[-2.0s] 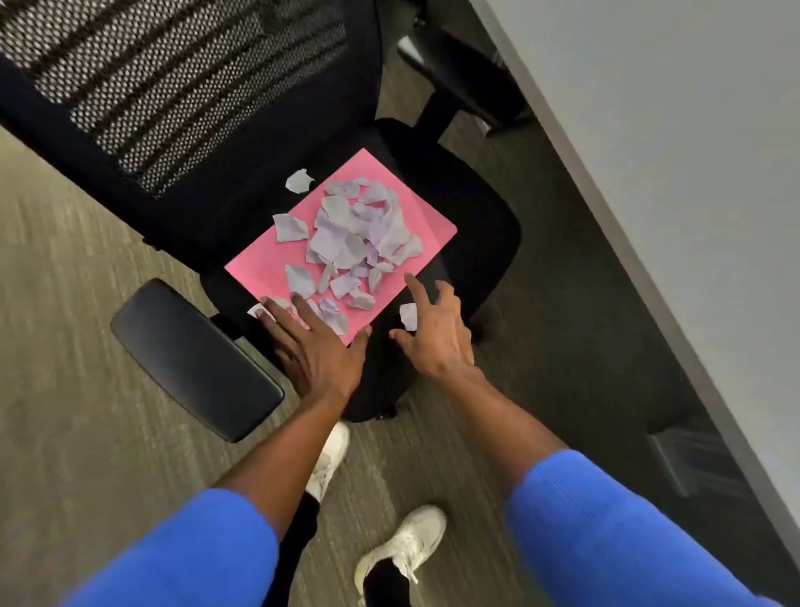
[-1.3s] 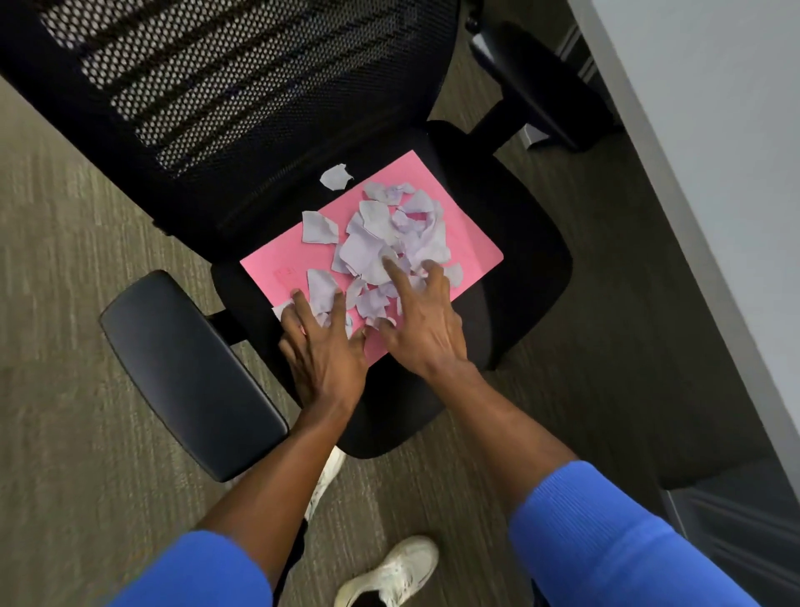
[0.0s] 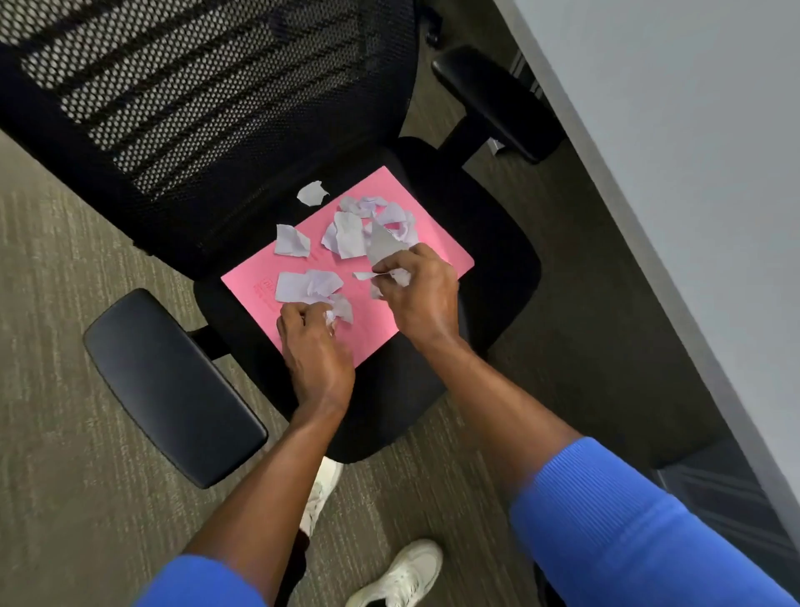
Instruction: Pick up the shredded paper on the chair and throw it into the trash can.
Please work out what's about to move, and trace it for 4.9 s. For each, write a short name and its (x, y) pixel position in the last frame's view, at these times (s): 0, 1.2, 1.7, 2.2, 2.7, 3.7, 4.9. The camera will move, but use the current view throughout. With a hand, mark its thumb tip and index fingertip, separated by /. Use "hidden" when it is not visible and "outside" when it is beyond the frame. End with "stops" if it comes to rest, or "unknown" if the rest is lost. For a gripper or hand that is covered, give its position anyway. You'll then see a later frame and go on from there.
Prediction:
handful of torn paper scraps: (388, 260) (602, 580) (606, 585) (564, 558) stops
handful of torn paper scraps: (322, 315) (605, 569) (610, 580) (592, 570) hidden hidden hidden
handful of torn paper scraps: (394, 221) (394, 221) (394, 221) (394, 221) (394, 221) (394, 221) (410, 295)
handful of torn paper scraps: (308, 287) (308, 287) (308, 287) (308, 287) (308, 287) (291, 291) (352, 294)
left hand: (331, 340)/(330, 314) (601, 575)/(606, 563) (618, 596)/(614, 584) outside (533, 597)/(527, 577) (387, 307)/(312, 242) (360, 327)/(371, 303)
right hand: (381, 279)/(383, 270) (605, 598)/(611, 595) outside/(615, 606) outside (561, 606)/(563, 590) (397, 294)/(425, 232) (417, 307)/(415, 300)

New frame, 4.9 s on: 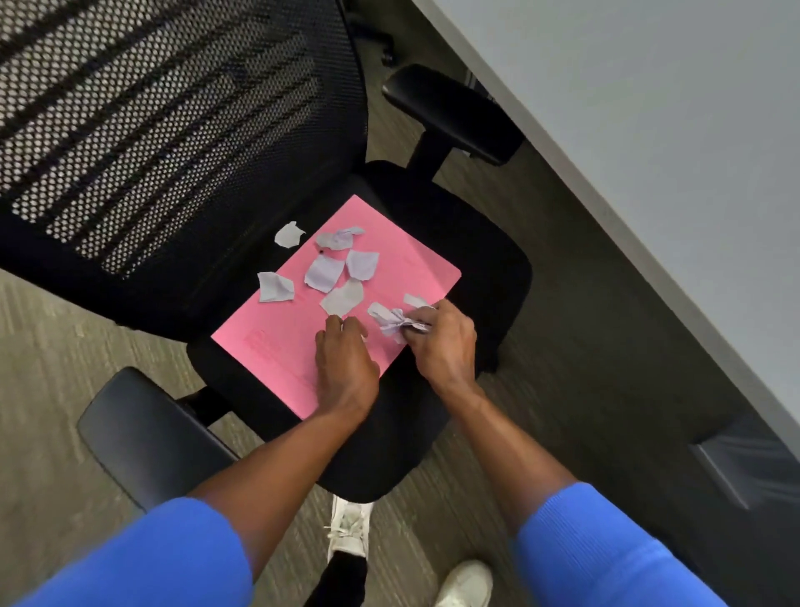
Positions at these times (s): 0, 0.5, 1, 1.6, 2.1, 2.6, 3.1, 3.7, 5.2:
handful of torn paper scraps: (400, 318) (530, 430) (647, 578) outside (662, 596) hidden hidden hidden hidden
handful of torn paper scraps: (344, 327) (492, 412) (607, 525) (667, 596) (644, 579) hidden hidden hidden hidden
handful of torn paper scraps: (341, 267) (341, 267) (341, 267) (341, 267) (341, 267) (341, 267) (341, 267) (341, 267) (352, 309)
left hand: (355, 360)/(362, 333) (488, 420)/(498, 413) (609, 531)/(609, 528) outside/(672, 604) (643, 604)/(644, 553) (621, 572)/(622, 566) (535, 460)/(536, 468) (323, 301)/(296, 270) (273, 268)/(286, 262)
right hand: (408, 330)/(406, 322) (535, 446)/(540, 428) (652, 588)/(653, 582) outside outside/(674, 606) (637, 598)/(646, 590) (539, 490)/(553, 464) (363, 342)/(396, 270) (355, 315)/(351, 308)

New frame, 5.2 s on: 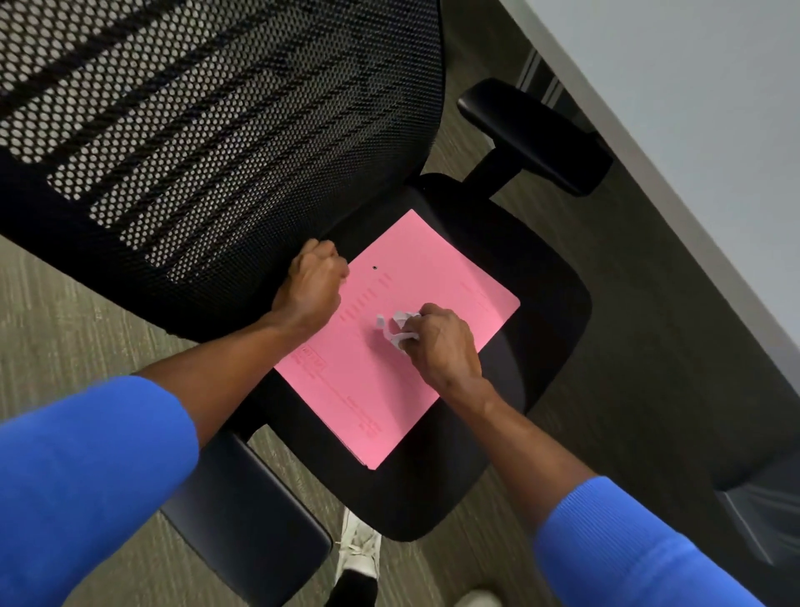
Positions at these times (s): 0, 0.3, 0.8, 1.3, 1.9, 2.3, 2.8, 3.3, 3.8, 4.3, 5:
handful of torn paper scraps: (400, 329) (463, 367) (565, 515) outside outside outside outside stops
few torn paper scraps: hidden hidden (585, 483) outside outside outside hidden hidden hidden hidden hidden
small white paper scrap: (567, 565) (567, 565) (567, 565) (567, 565) (567, 565) (567, 565) (567, 565) (567, 565) hidden hidden outside
left hand: (325, 280)/(339, 274) (406, 317)/(416, 313) (565, 476)/(574, 476) outside outside outside outside (560, 573)/(549, 562) (533, 566)/(527, 545) (542, 579)/(533, 559) outside
right hand: (409, 339)/(404, 330) (461, 380)/(463, 374) (571, 536)/(581, 524) outside outside outside outside (560, 585)/(561, 582) (556, 550)/(569, 543) (557, 578)/(554, 565) outside

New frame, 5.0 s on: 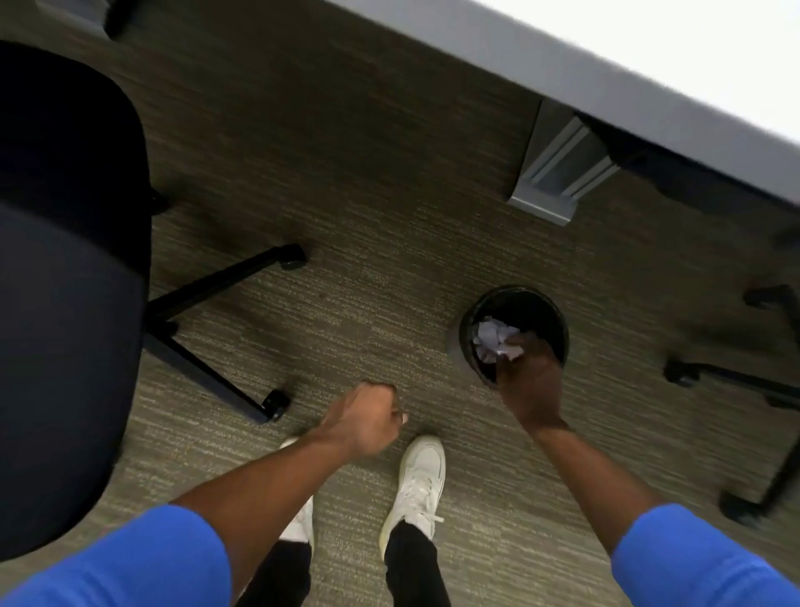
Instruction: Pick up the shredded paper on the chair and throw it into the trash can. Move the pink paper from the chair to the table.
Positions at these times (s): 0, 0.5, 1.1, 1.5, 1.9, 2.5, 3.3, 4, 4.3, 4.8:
pink paper folder: outside outside outside outside outside outside outside outside (238, 193) outside
left hand: (405, 416)/(395, 421) (372, 437)/(341, 454) (178, 452)/(147, 477) outside outside outside outside unknown
right hand: (504, 356)/(513, 345) (491, 391)/(499, 380) (347, 463)/(341, 465) (57, 437)/(32, 437) outside outside outside (96, 453)/(157, 324) unknown

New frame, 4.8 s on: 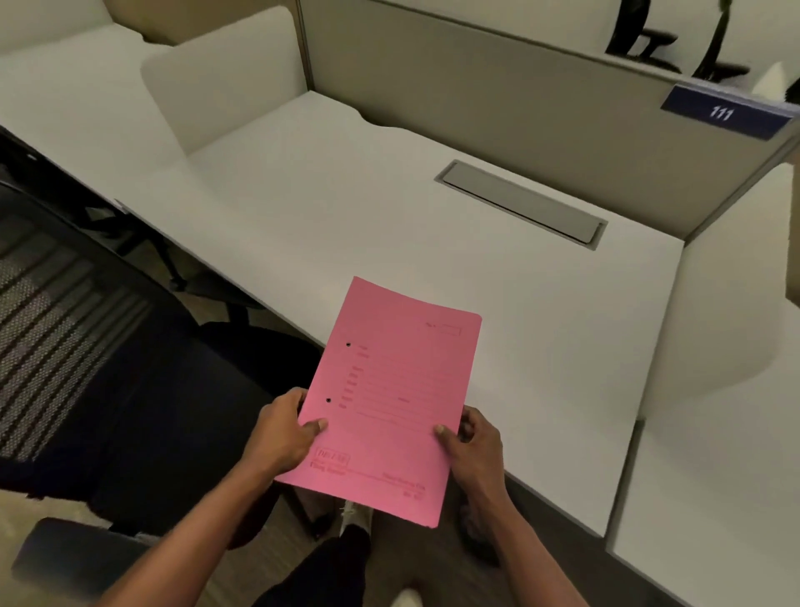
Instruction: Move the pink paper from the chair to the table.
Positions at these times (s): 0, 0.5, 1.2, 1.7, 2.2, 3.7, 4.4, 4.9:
pink paper folder: (388, 402) (384, 308) (395, 267) (378, 214) (377, 170) (401, 161) stops
left hand: (324, 418)/(319, 399) (330, 318)/(325, 307) (345, 271)/(337, 259) (335, 220)/(329, 210) (342, 173)/(337, 167) (369, 161)/(358, 155) (379, 176)/(370, 181) (351, 273)/(342, 279)
right hand: (436, 426)/(444, 412) (426, 326)/(434, 317) (428, 288)/(436, 272) (406, 232)/(414, 219) (399, 191)/(408, 182) (422, 180)/(425, 175) (423, 223)/(427, 213) (412, 306)/(413, 303)

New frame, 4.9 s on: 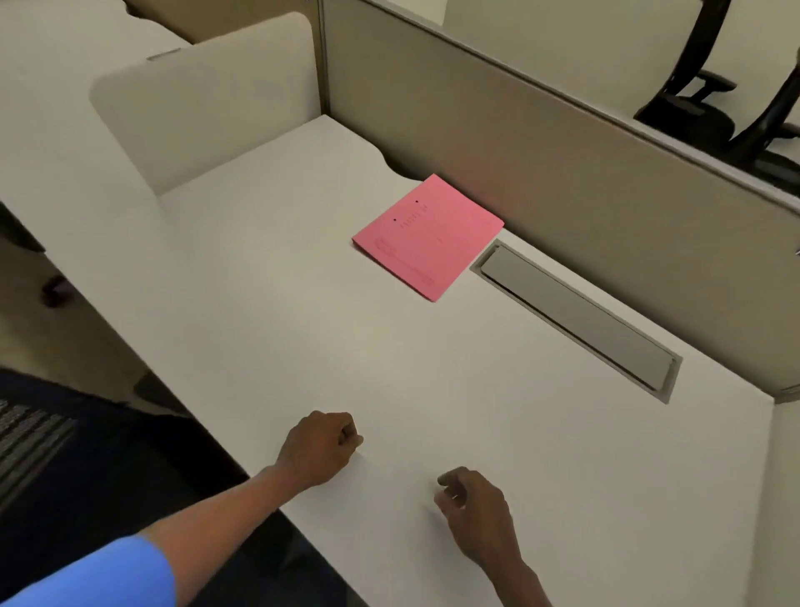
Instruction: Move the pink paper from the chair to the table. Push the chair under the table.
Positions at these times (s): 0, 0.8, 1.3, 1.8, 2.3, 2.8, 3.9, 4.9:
black mesh office chair: (100, 469) (100, 469) (100, 469) (100, 469) (134, 453) (138, 447) (126, 540) (247, 511)
left hand: (359, 433)/(346, 444) outside outside outside outside outside outside outside
right hand: (438, 495)/(440, 487) outside outside outside outside outside outside outside

